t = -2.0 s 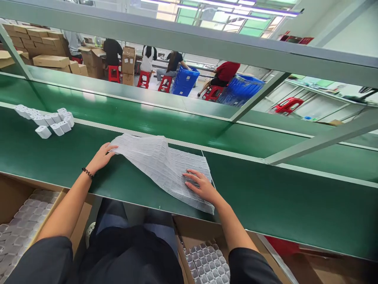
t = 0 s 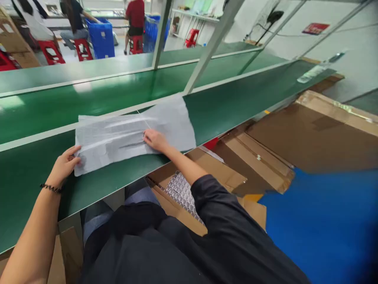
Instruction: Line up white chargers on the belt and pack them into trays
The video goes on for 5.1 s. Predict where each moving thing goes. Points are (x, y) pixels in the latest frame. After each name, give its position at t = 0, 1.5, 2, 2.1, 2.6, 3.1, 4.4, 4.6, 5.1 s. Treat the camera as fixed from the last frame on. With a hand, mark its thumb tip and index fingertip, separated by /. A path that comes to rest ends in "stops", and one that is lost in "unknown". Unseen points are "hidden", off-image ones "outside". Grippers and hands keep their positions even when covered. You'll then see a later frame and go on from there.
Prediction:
white foam sheet: (135, 137) (110, 119) stops
white charger: hidden hidden (193, 195) (185, 194) (135, 186) (61, 174) (67, 173) (59, 167) (57, 168)
white charger: hidden hidden (197, 201) hidden hidden hidden (82, 169) stops
white charger: hidden hidden (203, 207) (190, 203) (91, 170) hidden (92, 167) stops
white charger: hidden hidden (211, 213) (198, 207) (96, 165) (94, 165) (99, 163) stops
white charger: hidden hidden (224, 219) (210, 212) (105, 159) (100, 159) (100, 147) (101, 148) (103, 155)
right hand: (144, 138)/(145, 140) (193, 215)/(198, 218) (207, 201)/(205, 193) unknown

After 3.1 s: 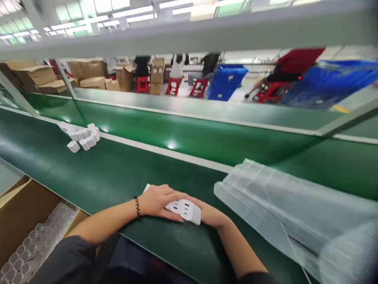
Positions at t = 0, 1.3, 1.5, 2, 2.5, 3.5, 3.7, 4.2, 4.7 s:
white charger: (147, 189) (150, 191) (154, 185) (150, 184) (153, 189) (153, 191) (155, 193) hidden hidden
white charger: (190, 211) (199, 200) (201, 202) (197, 211) stops
left hand: (183, 226)/(187, 199) (149, 198)/(156, 192) (149, 190)/(158, 183) (144, 188)/(156, 183) (149, 194)/(158, 184) (158, 204)/(156, 187) (159, 206)/(160, 187) (170, 215)/(173, 191) (172, 212)/(172, 194)
right hand: (183, 218)/(171, 198) (202, 200)/(192, 190) (202, 203)/(192, 194) (203, 214)/(189, 200) (201, 215)/(188, 201) (199, 216)/(185, 201) (199, 216)/(184, 199) (197, 227)/(181, 194) (199, 222)/(184, 197)

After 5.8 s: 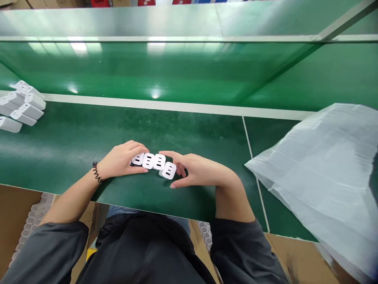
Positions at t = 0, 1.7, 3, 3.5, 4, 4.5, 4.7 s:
white charger: (148, 161) (140, 165) (146, 160) stops
white charger: (159, 162) (155, 167) (167, 159) (158, 165) (156, 171) (160, 163) (160, 162)
white charger: (168, 170) (165, 179) (174, 152) (170, 164) (168, 173) (172, 166) (172, 167)
right hand: (171, 185)/(159, 155) (167, 196)/(150, 158) (162, 168)/(164, 140) (161, 177)/(158, 154) (156, 178)/(152, 165) (159, 170)/(157, 156) (158, 168)/(156, 156)

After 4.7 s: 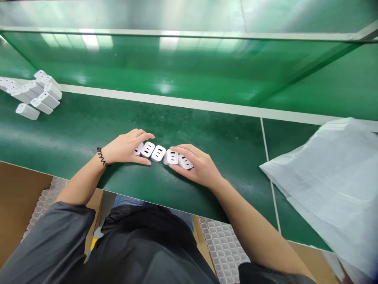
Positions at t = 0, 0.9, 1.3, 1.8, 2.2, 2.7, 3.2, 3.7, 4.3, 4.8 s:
white charger: (138, 149) (139, 160) (139, 162) (136, 160) (140, 155) hidden hidden hidden (140, 154) (140, 154)
white charger: (148, 149) (140, 151) (145, 152) (146, 156) (149, 151) (150, 156) (150, 161) (150, 161) (151, 157) (151, 157)
left hand: (150, 163)/(153, 140) (136, 162)/(154, 148) (138, 167)/(155, 145) (142, 175)/(144, 139) (152, 163)/(160, 137) (163, 163)/(166, 146) (163, 167)/(166, 150) (163, 167)/(167, 151) (142, 170)/(155, 140) (140, 170)/(153, 148)
right hand: (171, 163)/(170, 150) (174, 160)/(171, 147) (174, 160)/(172, 148) (172, 160)/(170, 147) (170, 165)/(170, 142) (178, 165)/(173, 143) (175, 169)/(171, 151) (174, 167)/(171, 152) (170, 170)/(169, 149) (170, 169)/(168, 150)

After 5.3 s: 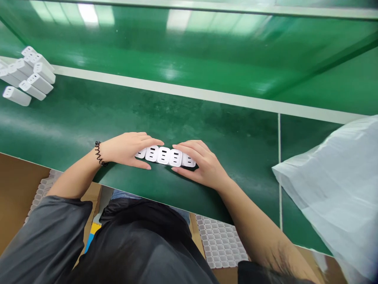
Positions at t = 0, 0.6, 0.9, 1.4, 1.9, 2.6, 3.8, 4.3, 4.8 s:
white charger: (152, 154) (152, 154) (152, 156) (152, 156) (152, 156) (152, 155) hidden hidden (141, 154)
white charger: (164, 155) (164, 156) (164, 156) (164, 156) (165, 156) (164, 155) (150, 153) stops
white charger: (175, 158) (176, 158) (174, 157) (174, 158) (174, 157) (173, 157) (158, 155) stops
white charger: (188, 160) (189, 160) (190, 160) (189, 162) (190, 162) (190, 161) (173, 159) (173, 160) (174, 164)
left hand: (151, 168)/(161, 146) (158, 167)/(166, 145) (161, 167)/(168, 147) (161, 167)/(168, 147) (162, 163)/(167, 148) (162, 163)/(167, 148) (156, 167)/(163, 146) (157, 164)/(161, 147) (156, 163)/(161, 145)
right hand: (173, 166)/(173, 147) (173, 167)/(173, 146) (174, 168)/(175, 144) (174, 169)/(175, 146) (174, 167)/(175, 146) (175, 171)/(177, 145) (163, 166)/(165, 144) (164, 167)/(166, 143) (166, 173)/(169, 145)

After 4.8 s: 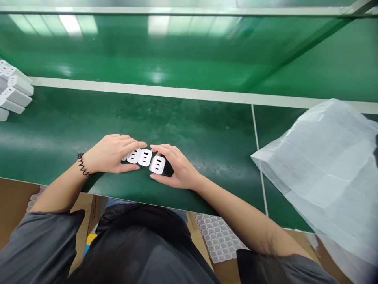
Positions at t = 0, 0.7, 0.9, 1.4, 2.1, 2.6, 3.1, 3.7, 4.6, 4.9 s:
white charger: hidden hidden (114, 150) (111, 156) (106, 154) hidden hidden hidden hidden hidden
white charger: (125, 158) (125, 156) (122, 151) (122, 155) (117, 152) hidden hidden (127, 154) (124, 150) (126, 149)
white charger: (145, 157) (162, 135) (170, 127) stops
white charger: (157, 164) (156, 164) (156, 164) (150, 157) (141, 158) (144, 160) (147, 167) (147, 161) (146, 156) (147, 156)
left hand: (140, 166)/(144, 147) (137, 169)/(141, 145) (132, 157)/(135, 140) (130, 140)/(134, 146) (126, 140)/(135, 141) (141, 167)/(139, 150) (143, 173)/(145, 151) (144, 172)/(139, 146) (126, 172)/(138, 134) (138, 168)/(145, 133)
right hand: (151, 174)/(149, 147) (168, 152)/(164, 132) (167, 161)/(165, 137) (147, 164)/(144, 145) (138, 170)/(136, 142) (141, 165)/(140, 152) (148, 168)/(144, 152) (148, 165)/(144, 150) (144, 162)/(142, 145) (145, 161)/(143, 145)

